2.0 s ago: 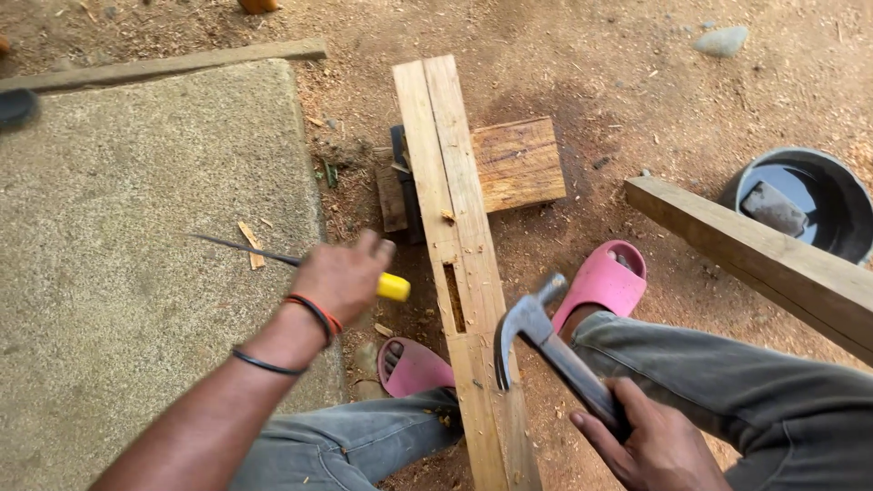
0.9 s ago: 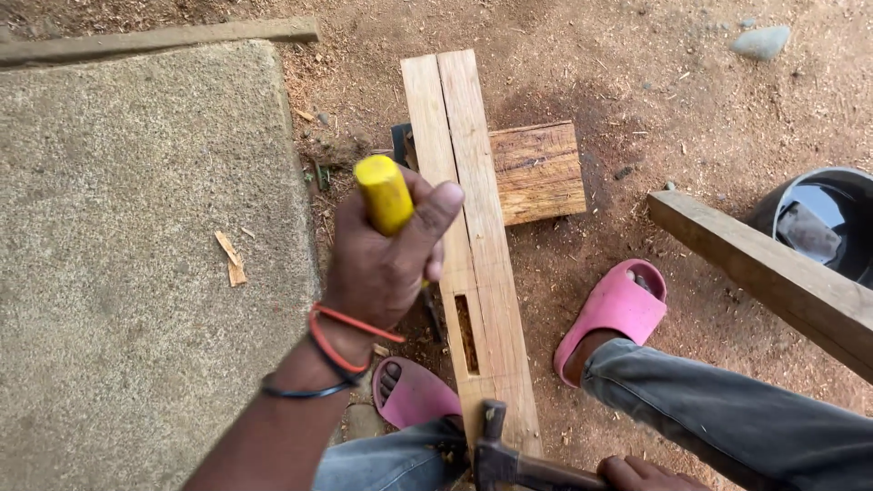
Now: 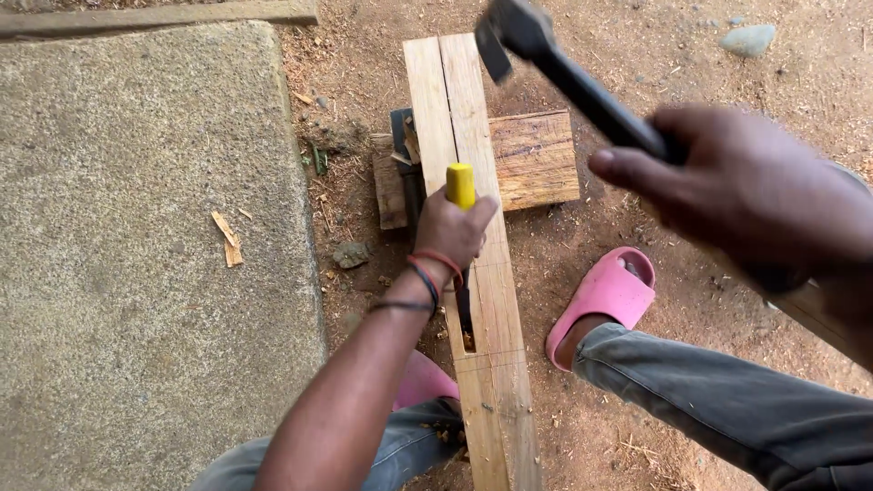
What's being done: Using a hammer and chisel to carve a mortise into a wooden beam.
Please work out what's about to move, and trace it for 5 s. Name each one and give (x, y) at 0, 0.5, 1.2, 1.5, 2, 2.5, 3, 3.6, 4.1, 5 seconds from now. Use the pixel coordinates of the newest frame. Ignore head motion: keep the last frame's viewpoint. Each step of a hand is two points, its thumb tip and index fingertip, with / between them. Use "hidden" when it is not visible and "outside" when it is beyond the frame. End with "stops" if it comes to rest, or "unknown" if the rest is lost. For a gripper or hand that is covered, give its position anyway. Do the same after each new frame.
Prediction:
claw hammer with dark handle: (587, 95) (509, 124) (529, 130) (540, 156) (619, 335) (639, 332) (643, 337) (628, 329) (670, 324) (627, 332)
yellow-handled chisel: (462, 245) (457, 249) (423, 251) (393, 322) (414, 336) (254, 243) (318, 279) (376, 157) (490, 168) (498, 188)
left hand: (488, 195)/(479, 207) (483, 198)/(474, 219) (446, 265)/(436, 265) (447, 353)/(447, 341) (444, 367)/(453, 351) (330, 233)/(317, 224) (390, 295)/(387, 266) (399, 164)/(386, 132) (513, 200)/(513, 188) (411, 217)/(391, 219)
right hand: (610, 174)/(658, 192) (581, 167)/(584, 154) (611, 175)/(612, 165) (604, 227)/(613, 215) (627, 414)/(654, 410) (620, 395)/(635, 395) (619, 389)/(630, 389) (611, 392)/(626, 386) (628, 394)/(644, 385) (602, 392)/(617, 388)

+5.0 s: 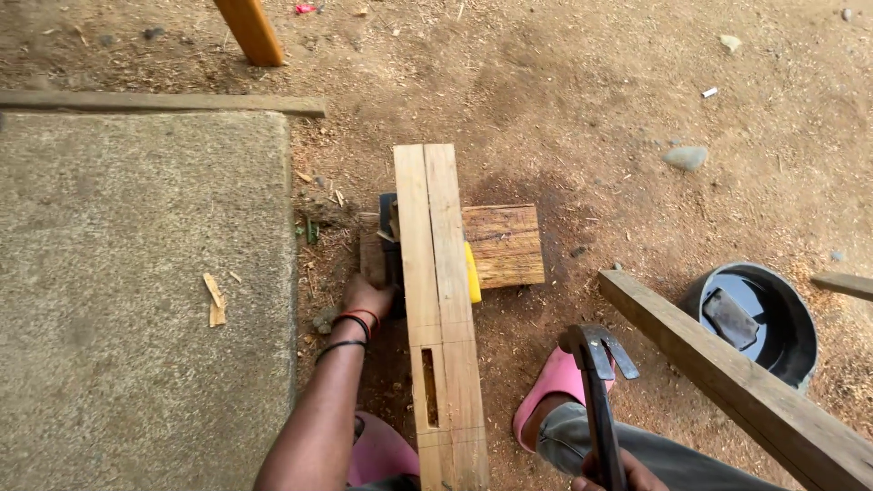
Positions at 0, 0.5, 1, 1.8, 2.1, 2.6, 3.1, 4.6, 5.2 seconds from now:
claw hammer with dark handle: (597, 402) (585, 409) (590, 454) outside (615, 487) (610, 485) (510, 451) (493, 483) (575, 485)
chisel with dark wooden handle: (390, 256) (335, 245) (275, 409) (460, 388) (459, 381) (451, 372) hidden hidden (441, 385)
left hand: (394, 282)/(376, 283) (330, 250)/(311, 257) (256, 316)/(270, 328) (531, 427)/(497, 409) (520, 405)/(483, 399) (502, 391)/(474, 390) (490, 380)/(484, 363) (477, 377)/(468, 371) (485, 418)/(470, 420)
right hand: (575, 466)/(589, 462) (558, 469)/(568, 461) outside outside outside outside outside outside outside

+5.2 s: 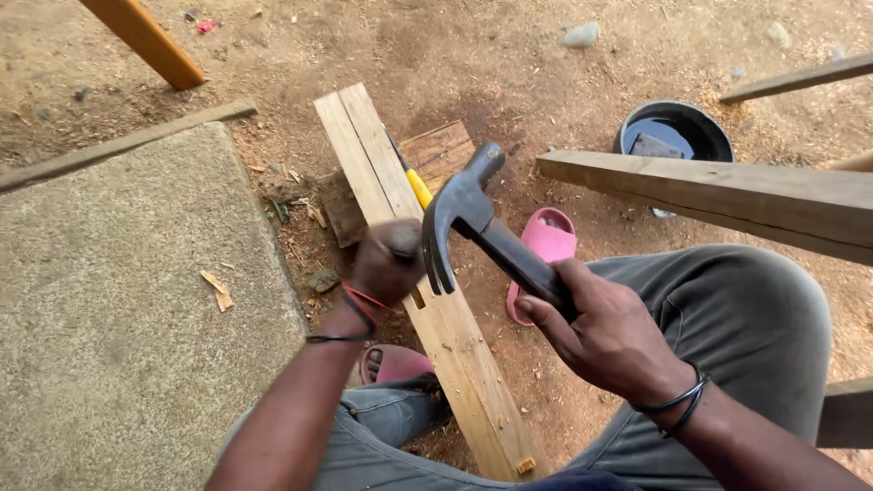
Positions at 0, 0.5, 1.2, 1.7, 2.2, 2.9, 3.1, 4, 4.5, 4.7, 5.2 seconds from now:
claw hammer with dark handle: (498, 245) (489, 241) (437, 262) (481, 256) (485, 258) (456, 273) (446, 282) (499, 261) (524, 261) stops
chisel with dark wooden handle: (404, 250) (401, 251) (404, 259) (406, 265) (407, 265) (407, 273) hidden hidden (409, 262) (415, 274) (416, 277)
left hand: (441, 256)/(431, 262) (431, 246)/(427, 252) (428, 257)/(418, 257) (447, 271)/(431, 278) (445, 264)/(433, 274) (436, 268)/(428, 258) (434, 268)/(423, 265) (442, 272)/(437, 269) (439, 265)/(427, 271) (444, 275)/(430, 280) (442, 279)/(428, 285)
right hand: (523, 307)/(553, 292) (517, 305)/(544, 282) (479, 323)/(510, 298) (514, 319)/(533, 294) (517, 320)/(532, 295) (498, 335)/(516, 300) (484, 334)/(507, 306) (522, 332)/(533, 289) (542, 328)/(555, 294) (547, 322)/(560, 288) (542, 326)/(556, 294)

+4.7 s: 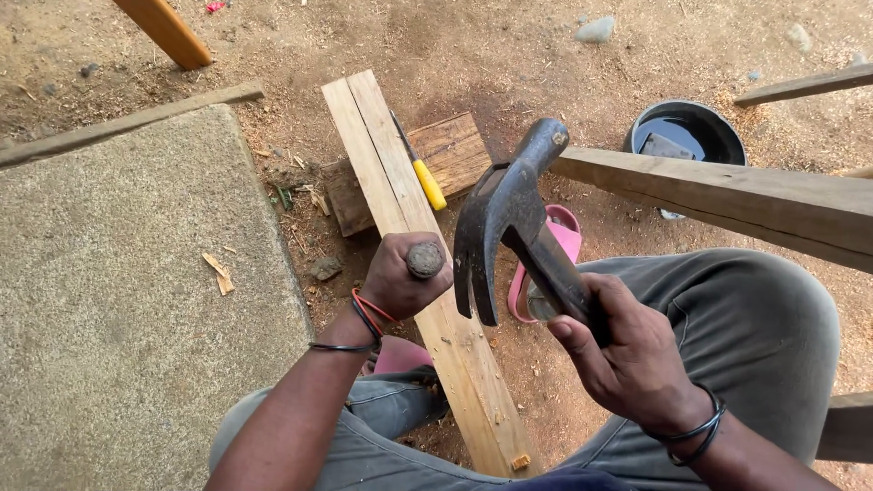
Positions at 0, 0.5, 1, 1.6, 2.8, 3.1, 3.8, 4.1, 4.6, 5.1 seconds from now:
claw hammer with dark handle: (536, 254) (532, 259) (520, 260) (508, 263) (454, 284) (461, 274) (457, 284) (456, 287) (465, 303) (469, 316)
chisel with dark wooden handle: (421, 267) (422, 270) (423, 269) (421, 266) (421, 277) (421, 279) (422, 287) (423, 290) hidden hidden
left hand: (450, 269)/(436, 273) (449, 273)/(433, 279) (440, 272)/(428, 278) (456, 275)/(449, 270) (454, 281)/(442, 273) (456, 275)/(450, 252) (459, 281)/(451, 263) (453, 288)/(448, 275) (448, 291)/(444, 292) (453, 301)/(446, 289)
right hand: (555, 321)/(569, 287) (550, 325)/(565, 293) (542, 328)/(556, 294) (533, 329)/(547, 296) (499, 349)/(517, 311) (503, 344)/(526, 303) (499, 348)/(525, 312) (506, 355)/(527, 305) (511, 367)/(533, 331) (506, 367)/(525, 337)

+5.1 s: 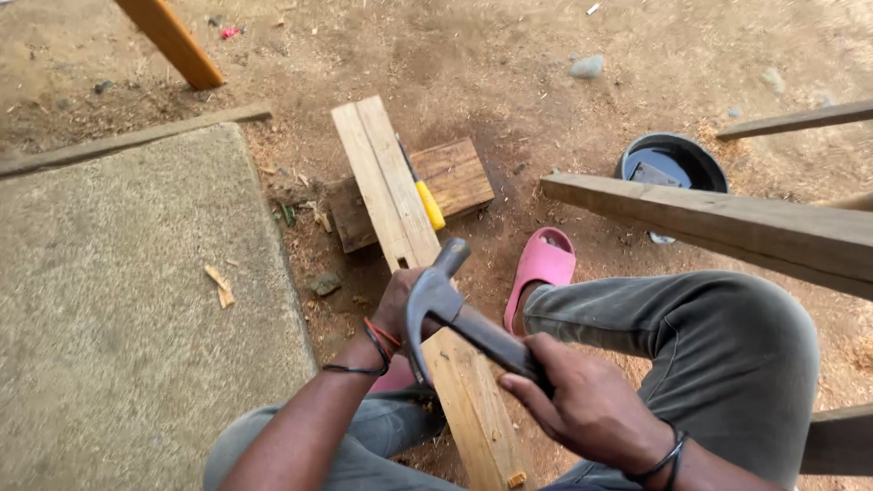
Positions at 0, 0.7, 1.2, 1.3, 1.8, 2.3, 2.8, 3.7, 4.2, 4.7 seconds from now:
claw hammer with dark handle: (472, 327) (544, 306) (553, 306) (549, 306) (502, 291) (466, 306) (517, 266) (471, 322) (552, 316) (525, 321)
chisel with dark wooden handle: hidden (421, 260) (419, 270) (419, 270) (412, 276) (416, 278) (420, 280) (376, 251) (347, 233) (344, 246)
left hand: (455, 313)/(448, 301) (458, 270)/(444, 274) (449, 268)/(429, 276) (449, 269)/(428, 276) (445, 281)/(436, 276) (446, 295)/(444, 293) (447, 282)/(432, 284) (455, 312)/(446, 301) (374, 229)/(368, 223) (375, 223)/(363, 236)
right hand: (508, 379)/(527, 349) (562, 357)/(572, 345) (565, 354)/(567, 342) (562, 355)/(565, 341) (530, 351)/(542, 312) (500, 358)/(523, 335) (538, 325)/(552, 305) (509, 378)/(533, 343) (559, 357)/(563, 360) (537, 365)/(540, 365)

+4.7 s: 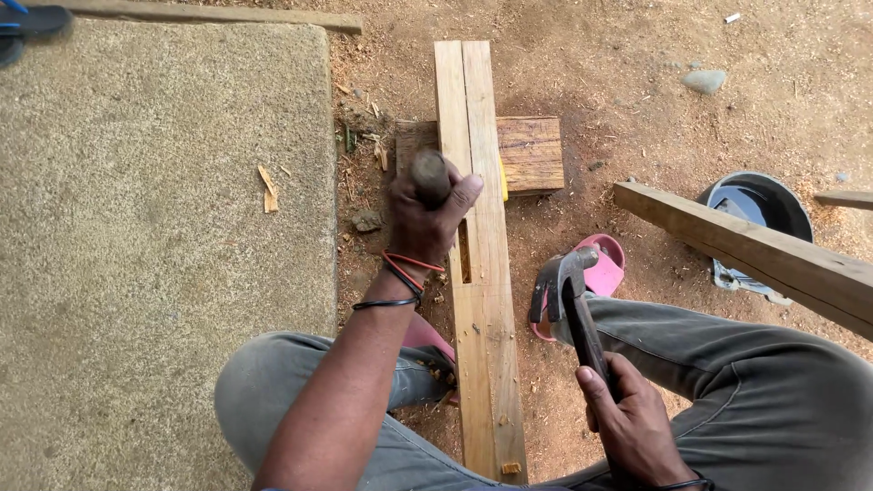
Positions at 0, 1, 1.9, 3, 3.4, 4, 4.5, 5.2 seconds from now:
claw hammer with dark handle: (580, 325) (579, 260) (494, 233) (499, 224) (492, 242) (603, 253) (541, 243) (500, 244)
chisel with dark wooden handle: (435, 194) (448, 208) hidden hidden hidden (429, 214) (446, 216) hidden
left hand: (475, 179)/(457, 190) (486, 197)/(473, 209) (499, 200)/(489, 202) (491, 199)/(485, 197) (485, 208)/(480, 196) (459, 203)/(453, 213) (483, 213)/(475, 215) (489, 208)/(486, 204)
right hand: (582, 372)/(580, 372) (586, 333)/(602, 316) (525, 300)/(561, 277) (528, 300)/(563, 274) (514, 308)/(553, 295) (601, 315)/(626, 312) (561, 326)/(589, 308) (527, 314)/(560, 287)

